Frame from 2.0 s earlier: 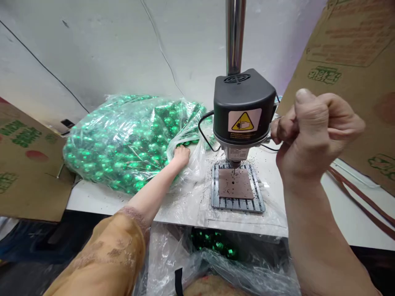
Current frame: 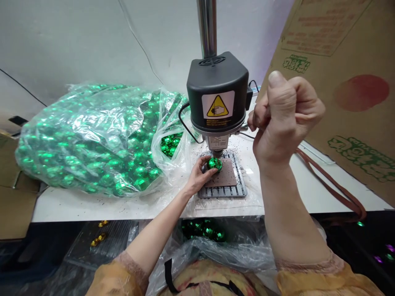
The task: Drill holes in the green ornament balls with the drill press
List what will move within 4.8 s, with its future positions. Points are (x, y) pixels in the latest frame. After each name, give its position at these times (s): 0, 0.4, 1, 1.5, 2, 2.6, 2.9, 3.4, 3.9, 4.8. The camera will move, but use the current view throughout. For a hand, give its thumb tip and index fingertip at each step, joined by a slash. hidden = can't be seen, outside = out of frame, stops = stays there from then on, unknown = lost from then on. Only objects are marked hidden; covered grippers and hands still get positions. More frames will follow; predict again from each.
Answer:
green ornament ball: (215, 164) (217, 167) (219, 169) (220, 169) (219, 168) (219, 169) (217, 192) hidden hidden hidden
left hand: (218, 169)/(212, 158) (223, 174)/(215, 161) (225, 176)/(216, 162) (225, 175)/(216, 162) (225, 176)/(216, 163) (225, 175)/(216, 162) (223, 202)/(216, 189) (211, 260)/(219, 253) (183, 147)/(178, 148) (207, 163)/(200, 156)
right hand: (272, 70)/(274, 114) (275, 70)/(275, 116) (273, 92)/(276, 130) (269, 125)/(271, 152) (264, 139)/(273, 162) (264, 137)/(271, 162) (271, 86)/(275, 122) (273, 90)/(271, 128) (268, 97)/(270, 134) (273, 96)/(273, 132)

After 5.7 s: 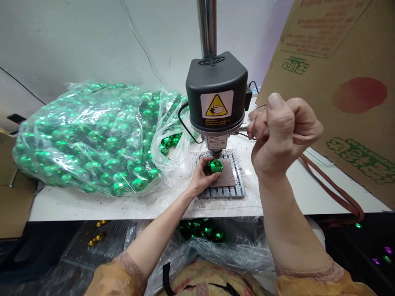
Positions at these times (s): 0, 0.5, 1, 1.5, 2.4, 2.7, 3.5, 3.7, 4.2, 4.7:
drill press feed lever: (247, 129) (247, 129) (248, 127) (245, 133) (246, 135) (246, 137) (247, 121) stops
green ornament ball: (215, 166) (216, 166) (218, 168) (218, 169) (218, 169) (217, 169) (215, 239) hidden hidden hidden
left hand: (222, 173)/(213, 161) (223, 171)/(214, 161) (224, 175)/(215, 163) (224, 174)/(216, 163) (225, 174)/(216, 163) (225, 174)/(215, 163) (213, 249)/(223, 244) (201, 256)/(211, 246) (177, 146)/(182, 141) (181, 138)/(187, 138)
right hand: (272, 96)/(276, 133) (271, 94)/(273, 133) (269, 80)/(273, 121) (270, 123)/(271, 152) (258, 146)/(270, 167) (256, 152)/(267, 171) (262, 62)/(268, 102) (264, 62)/(269, 101) (263, 64)/(267, 103) (265, 62)/(265, 105)

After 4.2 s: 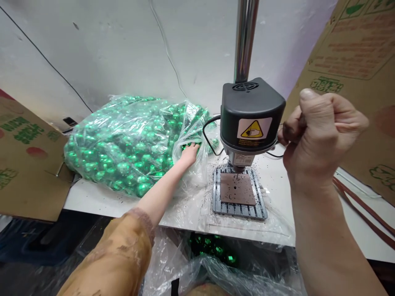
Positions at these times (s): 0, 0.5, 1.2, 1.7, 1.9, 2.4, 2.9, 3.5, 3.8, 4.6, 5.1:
drill press feed lever: (279, 139) (281, 140) (281, 142) (281, 142) (282, 142) (280, 149) (278, 152) (277, 153) (279, 152) (279, 144) (280, 142)
green ornament ball: hidden (205, 159) (230, 179) (234, 182) (237, 184) (237, 183) (236, 183) (237, 184) (237, 184) hidden hidden
left hand: (196, 155)/(201, 151) (203, 149)/(208, 149) (235, 186)/(230, 170) (241, 191)/(236, 174) (243, 192)/(236, 175) (243, 192)/(236, 175) (242, 192)/(236, 176) (243, 193)/(236, 177) (242, 192)/(236, 176) (214, 282)/(221, 265) (191, 159)/(192, 154)
right hand: (302, 93)/(306, 127) (306, 91)/(304, 129) (305, 90)/(310, 125) (304, 89)/(311, 126) (303, 87)/(311, 124) (310, 139)/(307, 171) (301, 156)/(307, 182) (291, 168)/(302, 190) (302, 153)/(305, 181) (307, 102)/(309, 139) (306, 105)/(306, 141)

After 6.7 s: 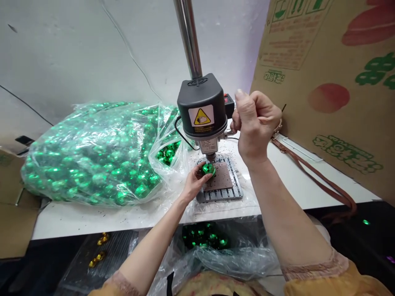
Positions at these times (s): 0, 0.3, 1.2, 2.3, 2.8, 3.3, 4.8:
green ornament ball: (208, 169) (211, 170) (215, 173) (216, 173) (208, 180) hidden hidden
left hand: (212, 173)/(206, 162) (217, 176)/(209, 164) (222, 177)/(212, 167) (221, 178)/(213, 168) (216, 186)/(207, 174) (207, 252)/(210, 248) (212, 172)/(208, 163)
right hand: (237, 87)/(246, 120) (236, 87)/(245, 121) (243, 122)/(251, 147) (239, 147)/(254, 164) (238, 99)/(247, 127) (240, 103)/(244, 132) (241, 106)/(248, 133)

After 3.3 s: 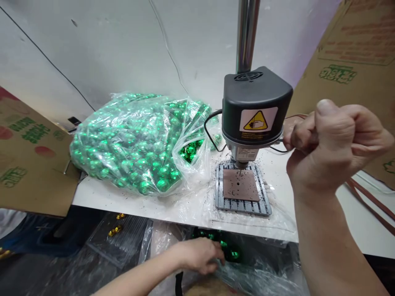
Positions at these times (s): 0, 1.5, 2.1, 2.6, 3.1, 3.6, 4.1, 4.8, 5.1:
green ornament ball: hidden (232, 174) (239, 179) (239, 179) (239, 178) (239, 179) (239, 178) hidden hidden
left hand: (221, 261)/(225, 259) (238, 178)/(232, 166) (247, 187)/(238, 171) (246, 187)/(239, 171) (246, 188)/(239, 171) (246, 187)/(238, 171) (247, 187)/(239, 171) (211, 264)/(217, 245) (218, 181)/(221, 182)
right hand: (320, 104)/(315, 144) (324, 108)/(320, 146) (327, 107)/(320, 146) (320, 137)/(314, 169) (307, 147)/(315, 175) (301, 159)/(313, 184) (315, 126)/(310, 161) (322, 94)/(317, 134) (321, 94)/(318, 134)

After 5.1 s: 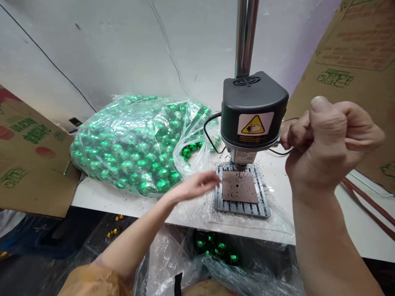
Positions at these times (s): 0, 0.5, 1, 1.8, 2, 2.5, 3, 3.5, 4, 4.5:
drill press feed lever: (281, 141) (281, 141) (283, 141) (284, 142) (284, 142) (282, 147) (280, 149) (282, 144) (283, 148) (281, 144)
green ornament ball: hidden (193, 149) (225, 177) (237, 181) (238, 181) (238, 182) (238, 182) (237, 182) hidden hidden
left hand: (217, 183)/(220, 185) (198, 154)/(196, 151) (227, 177)/(222, 169) (242, 188)/(236, 174) (243, 188)/(237, 174) (244, 189)/(236, 174) (244, 189)/(237, 175) (244, 187)/(236, 173) (223, 263)/(229, 252) (214, 185)/(219, 184)
right hand: (314, 101)/(312, 139) (311, 103)/(307, 139) (319, 100)/(313, 137) (318, 101)/(316, 138) (318, 104)/(315, 142) (308, 146)/(311, 176) (296, 160)/(310, 186) (308, 120)/(311, 154) (321, 102)/(323, 136) (315, 107)/(314, 144)

